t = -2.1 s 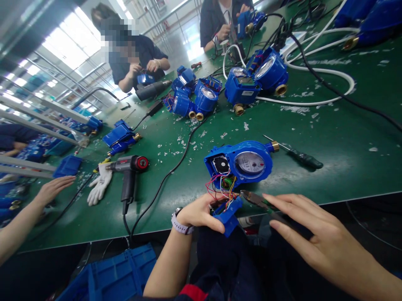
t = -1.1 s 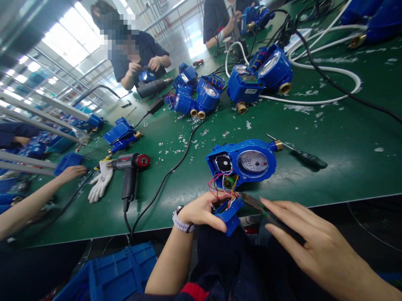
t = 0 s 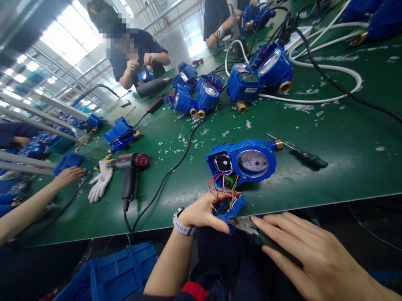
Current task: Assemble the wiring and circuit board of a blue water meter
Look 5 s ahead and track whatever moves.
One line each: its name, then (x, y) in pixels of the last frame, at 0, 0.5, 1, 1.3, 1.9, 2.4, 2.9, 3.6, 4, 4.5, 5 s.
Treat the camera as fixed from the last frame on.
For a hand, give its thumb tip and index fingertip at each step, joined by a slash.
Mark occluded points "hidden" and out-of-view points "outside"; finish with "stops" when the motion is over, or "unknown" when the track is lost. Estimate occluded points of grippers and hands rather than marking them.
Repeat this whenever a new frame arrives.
blue circuit board housing with LCD: (229, 214) (229, 215) (230, 215) (229, 214) (228, 215) (226, 217) (222, 216) (221, 210) (222, 213) (223, 211) (222, 209)
dark-handled cutting pliers: (259, 231) (264, 224) (265, 224) (264, 224) (274, 227) (270, 219) (262, 215) (262, 209) (263, 210) (260, 207) (256, 206)
left hand: (231, 241)/(242, 197) (231, 242)/(242, 198) (231, 244)/(242, 197) (232, 243)/(242, 198) (227, 236)/(240, 197) (215, 220)/(238, 202) (210, 211)/(234, 202) (207, 196)/(235, 201) (208, 199)/(236, 199) (208, 197)/(234, 200) (208, 196)/(233, 198)
right hand: (275, 237)/(253, 221) (273, 231)/(257, 212) (272, 234)/(257, 214) (277, 231)/(258, 215) (286, 240)/(268, 213) (282, 227)/(267, 207) (273, 219)/(258, 204) (275, 213)/(258, 197) (277, 215)/(261, 199) (271, 213)/(257, 197) (265, 211)/(255, 196)

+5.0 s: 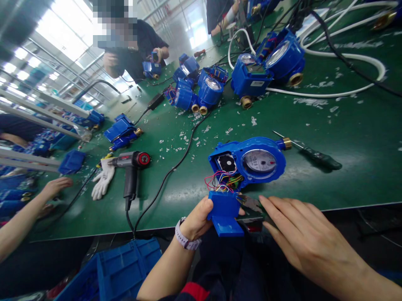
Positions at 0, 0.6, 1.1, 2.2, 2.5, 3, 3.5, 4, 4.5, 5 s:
blue circuit board housing with LCD: (225, 212) (225, 216) (226, 215) (229, 214) (229, 214) (228, 213) (229, 213) (227, 212) (232, 222) (229, 224)
dark-handled cutting pliers: (263, 211) (266, 210) (266, 212) (264, 209) (264, 207) (265, 205) (264, 205) (264, 202) (269, 210) (273, 216)
left hand: (211, 199)/(237, 200) (209, 201)/(237, 202) (211, 202)/(238, 202) (213, 204)/(239, 197) (216, 205)/(240, 197) (211, 201)/(238, 202) (215, 203)/(238, 199) (211, 200)/(238, 199) (221, 228)/(244, 199) (214, 228)/(245, 204)
right hand: (272, 217)/(261, 200) (278, 218)/(262, 202) (273, 218)/(262, 199) (272, 213)/(260, 194) (271, 212)/(260, 195) (269, 208)/(259, 190) (272, 209)/(259, 193) (271, 212)/(258, 195) (277, 218)/(262, 196) (290, 218)/(266, 203)

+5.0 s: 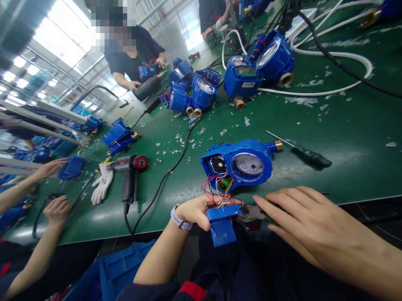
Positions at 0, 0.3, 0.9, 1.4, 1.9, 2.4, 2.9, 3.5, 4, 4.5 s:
dark-handled cutting pliers: (263, 215) (261, 215) (271, 202) (280, 213) (261, 219) (251, 219) (252, 216) (304, 206) (311, 188) (329, 127)
left hand: (206, 229)/(239, 204) (203, 227)/(239, 205) (206, 234)/(237, 201) (205, 236)/(236, 200) (206, 205)/(238, 202) (205, 201)/(235, 210) (206, 202)/(234, 209) (238, 244)/(232, 198) (215, 221)/(225, 203) (225, 233)/(219, 196)
right hand: (277, 217)/(257, 202) (287, 216)/(255, 203) (283, 212)/(264, 196) (291, 223)/(269, 203) (270, 219)/(257, 205) (274, 216)/(253, 202) (275, 212)/(252, 198) (309, 212)/(291, 195) (306, 193)/(304, 172) (305, 126)/(327, 110)

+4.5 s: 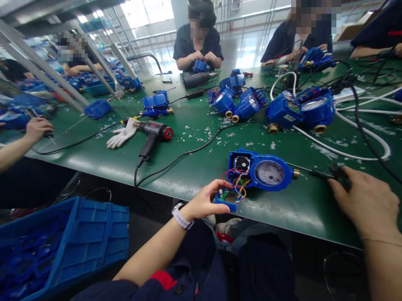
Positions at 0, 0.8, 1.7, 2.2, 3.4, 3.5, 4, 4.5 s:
blue circuit board housing with LCD: (225, 204) (223, 197) (226, 202) (229, 200) (234, 205) (234, 204) (240, 210) (247, 210)
dark-handled cutting pliers: (342, 178) (340, 187) stops
left hand: (232, 212)/(232, 188) (219, 192)/(228, 181) (228, 212)/(228, 183) (234, 219)/(229, 185) (235, 213)/(230, 183) (233, 205)/(229, 183) (239, 215)/(237, 190) (241, 194)/(238, 190)
right hand: (323, 169)/(344, 167) (236, 205)/(236, 189) (239, 202)/(238, 203) (241, 201)/(240, 202) (252, 209)/(252, 210) (249, 209)/(251, 204) (238, 218)/(258, 195) (249, 219)/(256, 188)

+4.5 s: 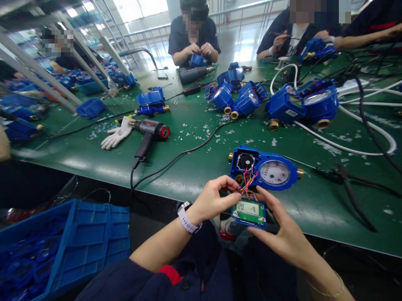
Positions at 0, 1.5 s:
left hand: (242, 195)/(239, 191) (239, 188)/(234, 187)
right hand: (251, 222)/(258, 189) (249, 216)/(248, 197)

